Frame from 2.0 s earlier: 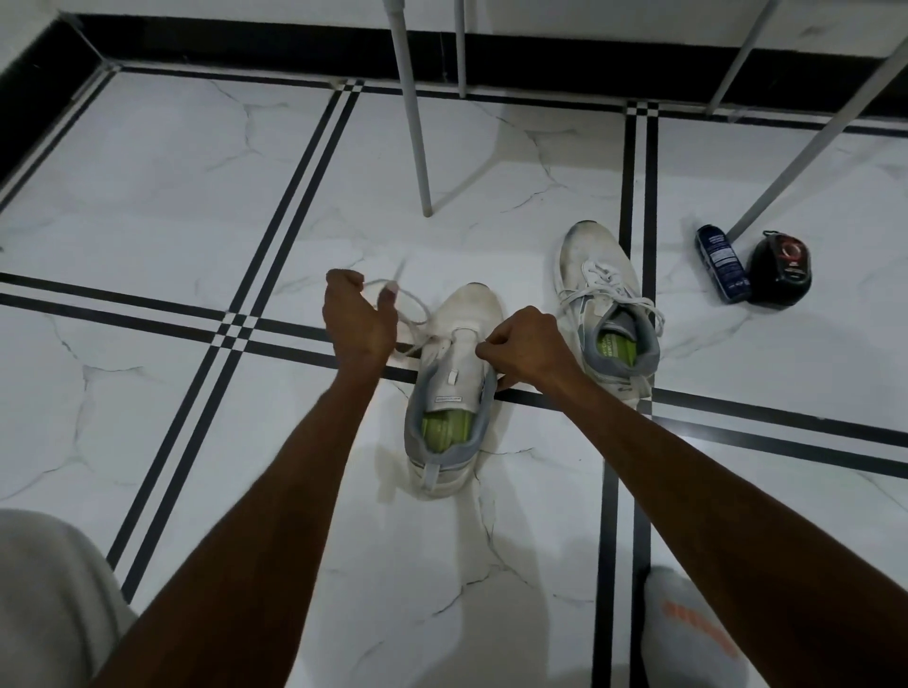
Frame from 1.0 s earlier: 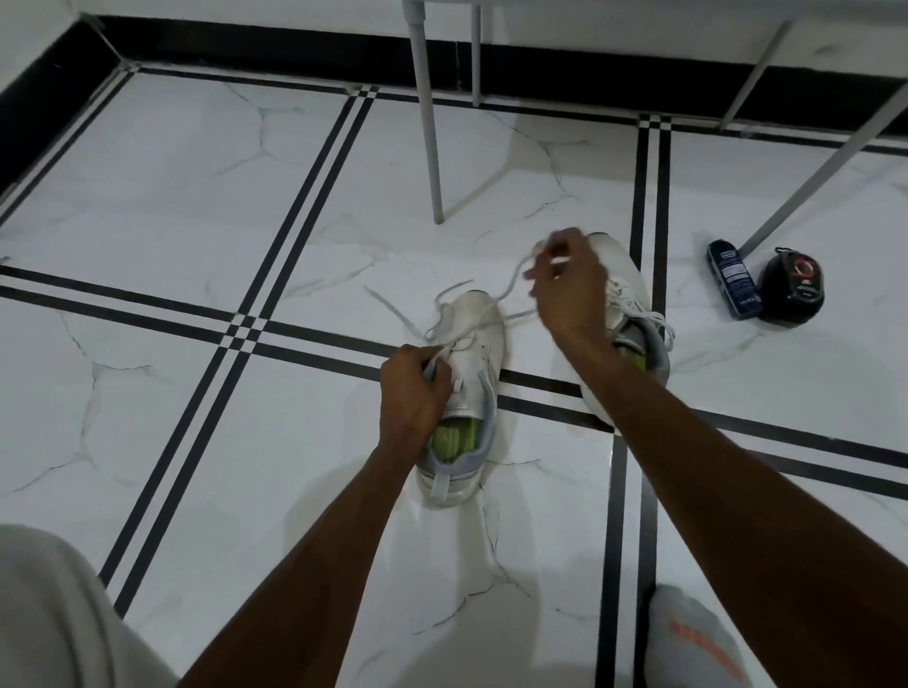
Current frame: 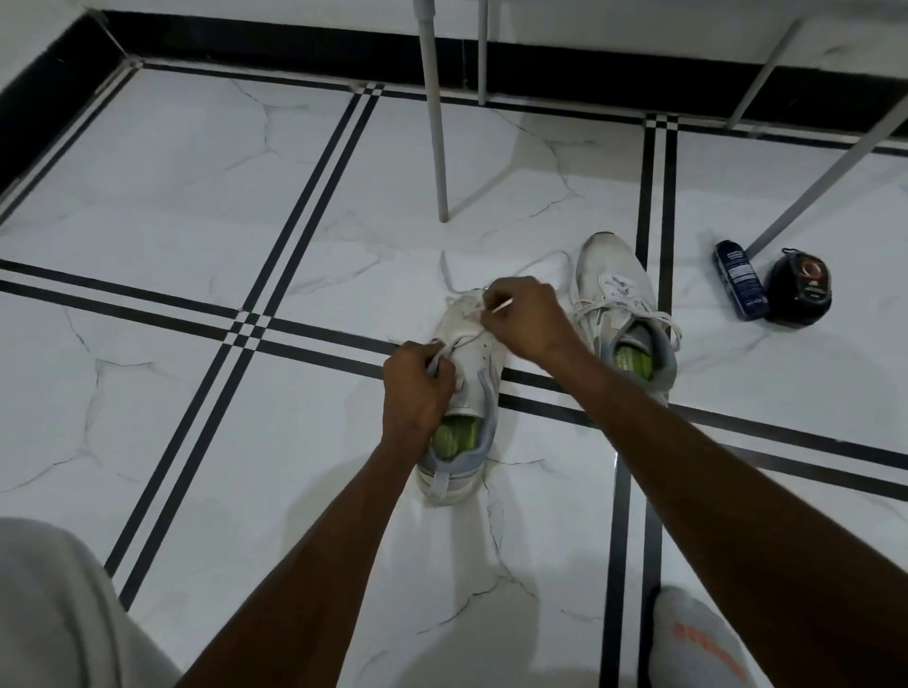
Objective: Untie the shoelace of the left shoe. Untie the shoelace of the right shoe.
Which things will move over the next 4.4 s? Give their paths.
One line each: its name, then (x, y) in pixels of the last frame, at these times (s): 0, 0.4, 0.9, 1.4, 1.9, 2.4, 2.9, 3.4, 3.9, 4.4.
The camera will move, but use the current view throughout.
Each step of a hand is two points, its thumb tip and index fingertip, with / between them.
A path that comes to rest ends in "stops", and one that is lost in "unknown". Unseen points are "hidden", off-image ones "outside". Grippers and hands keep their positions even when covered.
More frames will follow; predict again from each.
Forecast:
white sneaker with green insole: (464, 396) (461, 402) (462, 394) (484, 391) (484, 391) (484, 391) (484, 391) (484, 391) (453, 370) (456, 351)
white sneaker with green insole: (624, 321) (624, 321) (624, 321) (624, 321) (624, 321) (624, 321) (624, 321) (636, 332) (573, 343) (564, 347)
white shoelace: (485, 301) (456, 309) (543, 280) (553, 205) (643, 227) (843, 310) (769, 406) (774, 396) stops
white shoelace: (623, 302) (623, 302) (623, 302) (623, 302) (623, 302) (623, 302) (623, 302) (623, 302) (623, 302) (571, 319)
left hand: (443, 355)/(445, 361) (443, 355)/(445, 357) (446, 359)/(439, 344) (553, 297)/(544, 293) (642, 173)/(643, 176) (762, 304)/(768, 307) (772, 409)/(719, 392) (588, 315)/(586, 303) (465, 340)/(456, 294) (549, 323)/(556, 320)
right hand: (485, 316)/(483, 314) (466, 335)/(463, 332) (553, 258)/(555, 259) (579, 197)/(573, 188) (643, 225)/(632, 227) (841, 298)/(850, 304) (794, 417)/(798, 413) (656, 345)/(664, 328) (593, 366)/(602, 328) (591, 337)/(582, 338)

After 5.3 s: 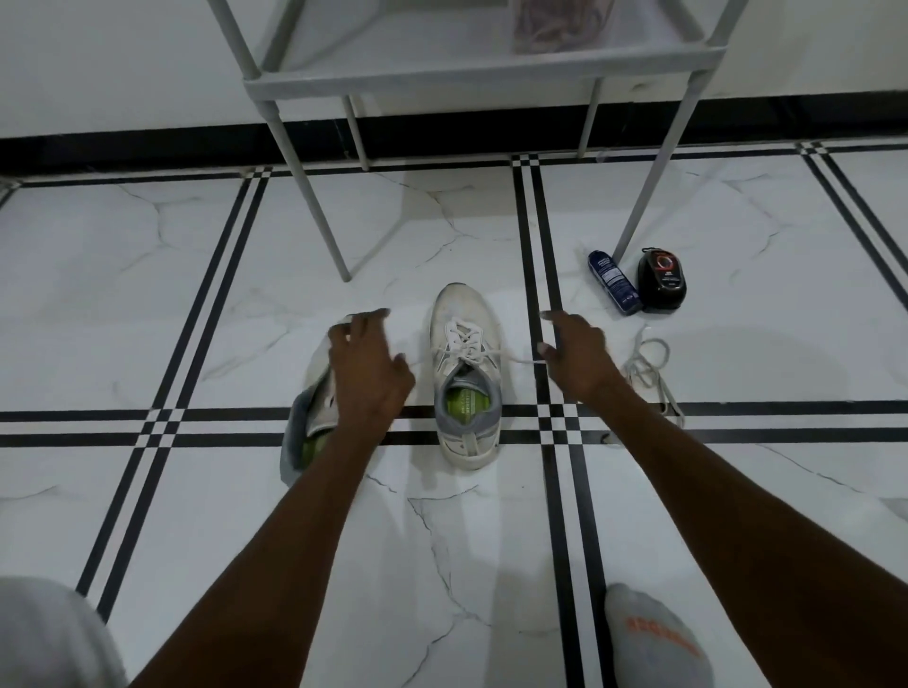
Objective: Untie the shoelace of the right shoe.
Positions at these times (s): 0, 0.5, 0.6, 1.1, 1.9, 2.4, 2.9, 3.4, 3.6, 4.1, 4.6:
left hand: (399, 360)/(385, 324) (398, 361)/(401, 380) (387, 368)/(385, 388) (457, 369)/(447, 363) (430, 372)/(435, 376) (452, 369)/(450, 376) (397, 312)/(407, 338) (402, 332)/(363, 317) (462, 374)/(458, 352) (431, 335)/(428, 334) (472, 369)/(471, 366)
right hand: (543, 349)/(546, 325) (538, 356)/(556, 356) (555, 354)/(571, 355) (473, 373)/(494, 379) (490, 369)/(495, 385) (483, 370)/(479, 366) (533, 289)/(527, 324) (523, 334)/(548, 344) (473, 378)/(495, 349) (484, 361)/(501, 371) (488, 363)/(495, 377)

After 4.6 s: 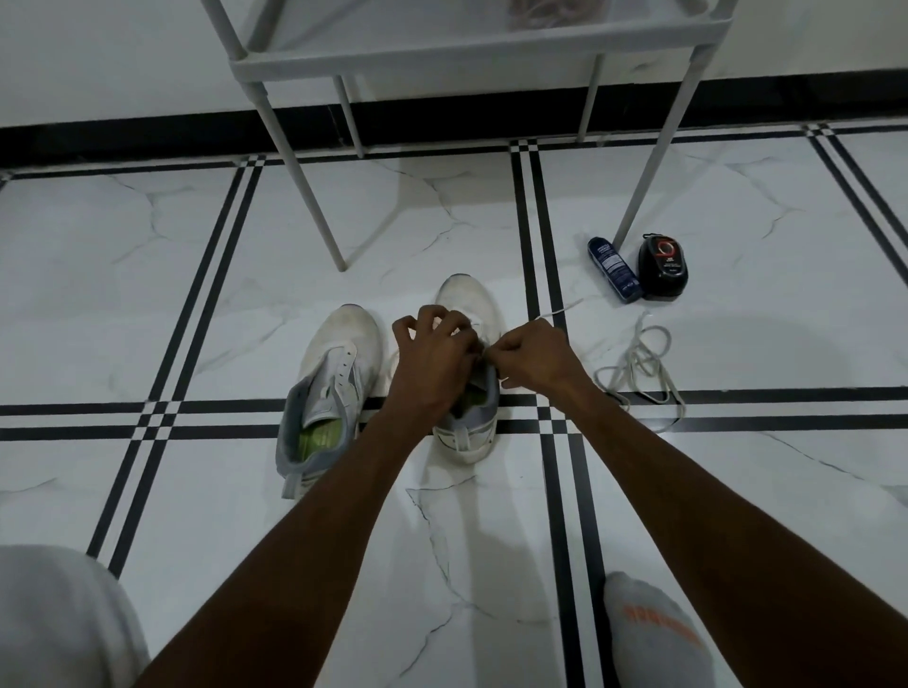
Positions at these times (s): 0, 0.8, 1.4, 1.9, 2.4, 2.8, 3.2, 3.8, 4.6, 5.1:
white shoelace: (470, 336) (439, 345) (461, 338) (456, 331) (462, 339) (461, 334) (469, 338) (475, 346) (464, 343) (467, 341)
left hand: (469, 359)/(468, 356) (339, 300)/(331, 296) (436, 355)/(417, 343) (438, 362)/(436, 362) (448, 356)/(440, 364) (443, 364)/(442, 366) (437, 362)/(433, 369) (426, 368)/(421, 373) (431, 368)/(434, 350) (427, 329)/(424, 333)
right hand: (485, 352)/(493, 367) (482, 347)/(497, 368) (489, 359)/(512, 372) (458, 348)/(468, 351) (462, 352)/(461, 353) (450, 354)/(452, 354) (496, 330)/(515, 313) (556, 292)/(575, 294) (493, 363)/(502, 361) (500, 360)/(506, 370)

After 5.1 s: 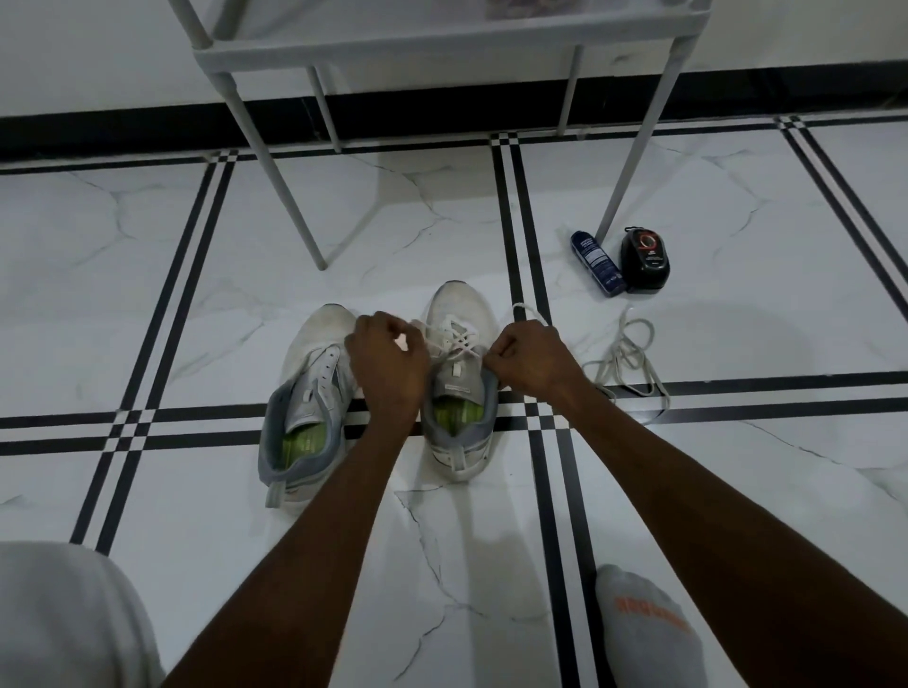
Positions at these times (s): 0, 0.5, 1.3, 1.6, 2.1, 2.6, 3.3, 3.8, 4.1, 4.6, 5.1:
white shoelace: (453, 339) (462, 340) (441, 348) (453, 343) (433, 349) (430, 351) (435, 351) (451, 348) (449, 347) (450, 349) (463, 349)
left hand: (411, 328)/(409, 332) (439, 341)/(443, 336) (376, 314)/(341, 290) (431, 361)/(428, 364) (430, 365)/(422, 373) (427, 366)/(419, 375) (419, 367)/(413, 376) (440, 371)/(433, 361) (404, 364)/(407, 355) (429, 333)/(426, 344) (444, 351)/(451, 353)
right hand: (487, 357)/(493, 368) (483, 355)/(491, 363) (482, 354)/(492, 360) (485, 361)/(495, 365) (444, 363)/(445, 365) (435, 371)/(443, 378) (458, 349)/(461, 346) (440, 380)/(472, 365) (490, 372)/(492, 385) (486, 365)/(492, 387) (476, 361)/(489, 383)

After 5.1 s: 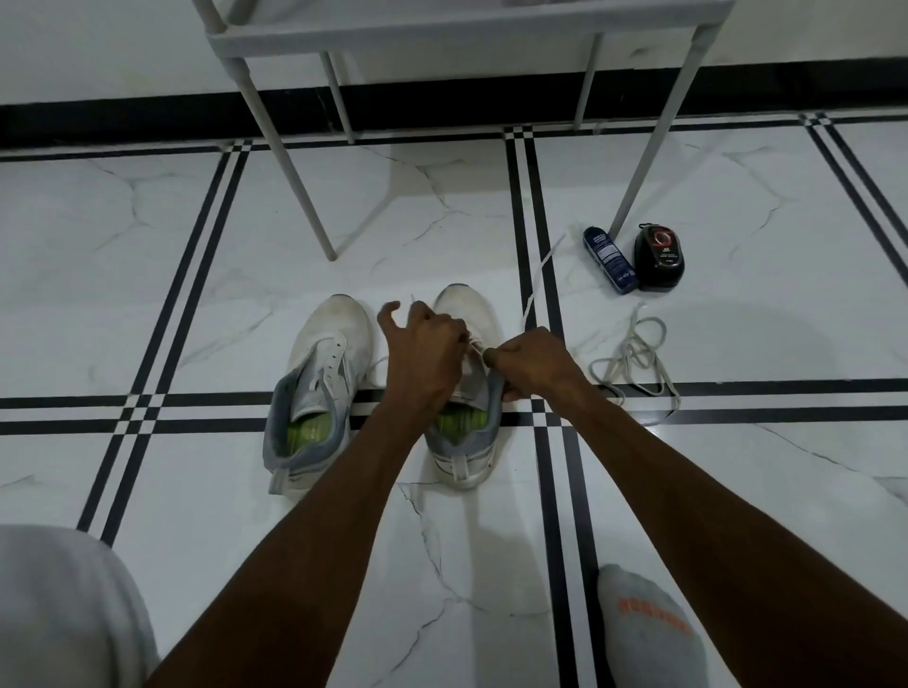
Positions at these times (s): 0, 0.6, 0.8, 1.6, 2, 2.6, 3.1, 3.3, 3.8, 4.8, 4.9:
left hand: (451, 345)/(457, 347) (417, 317)/(420, 318) (400, 315)/(382, 284) (408, 337)/(376, 311) (422, 357)/(428, 356) (430, 355)/(434, 363) (427, 359)/(431, 365) (433, 356)/(435, 365) (425, 363)/(430, 365) (460, 340)/(459, 344) (405, 324)/(405, 327)
right hand: (483, 356)/(495, 378) (490, 354)/(500, 378) (489, 358)/(508, 381) (494, 354)/(509, 375) (512, 362)/(510, 340) (528, 313)/(534, 306) (575, 295)/(572, 296) (476, 331)/(482, 323) (538, 302)/(576, 294) (501, 362)/(516, 383) (509, 364)/(521, 380)

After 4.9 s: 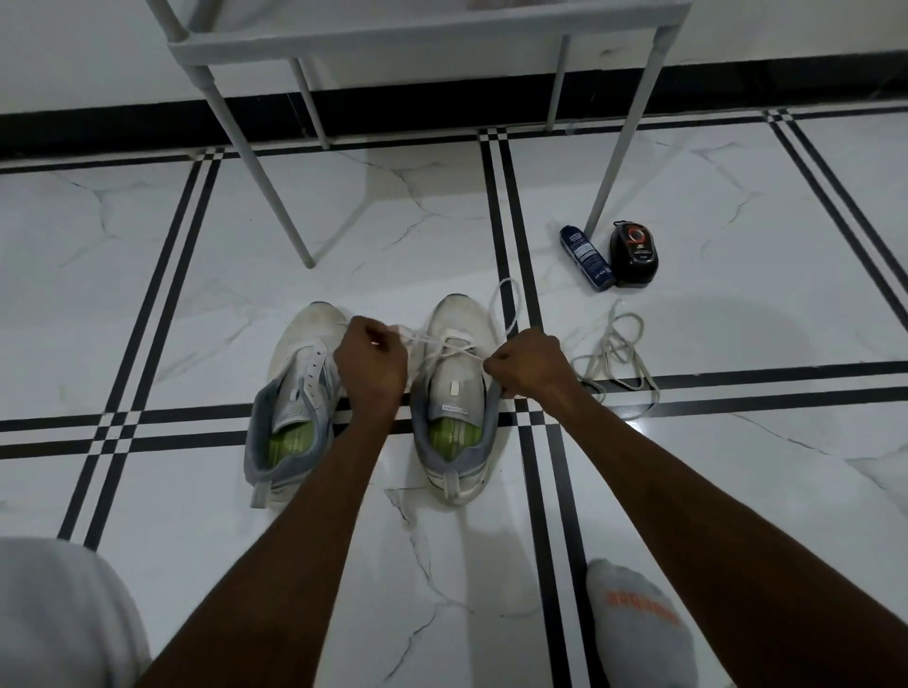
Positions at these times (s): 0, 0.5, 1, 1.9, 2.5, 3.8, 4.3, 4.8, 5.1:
white sneaker with green insole: (455, 397) (452, 404) (457, 403) (455, 403) (454, 409) (445, 411) (446, 413) (443, 411) (454, 412)
white shoelace: (443, 345) (447, 353) (462, 354) (431, 346) (419, 360) (449, 350) (448, 357) (445, 358) (453, 356)
left hand: (384, 328)/(385, 332) (407, 327)/(409, 331) (441, 358)/(446, 351) (436, 333)/(389, 310) (424, 368)/(423, 372) (411, 379)/(414, 380) (409, 383)/(411, 382) (410, 370)/(421, 348) (440, 388)/(449, 362)
right hand: (491, 364)/(503, 380) (480, 364)/(495, 384) (478, 361)/(492, 384) (477, 367)/(494, 384) (455, 348)/(451, 356) (542, 302)/(544, 303) (500, 317)/(503, 317) (471, 377)/(477, 365) (474, 368)/(472, 376)

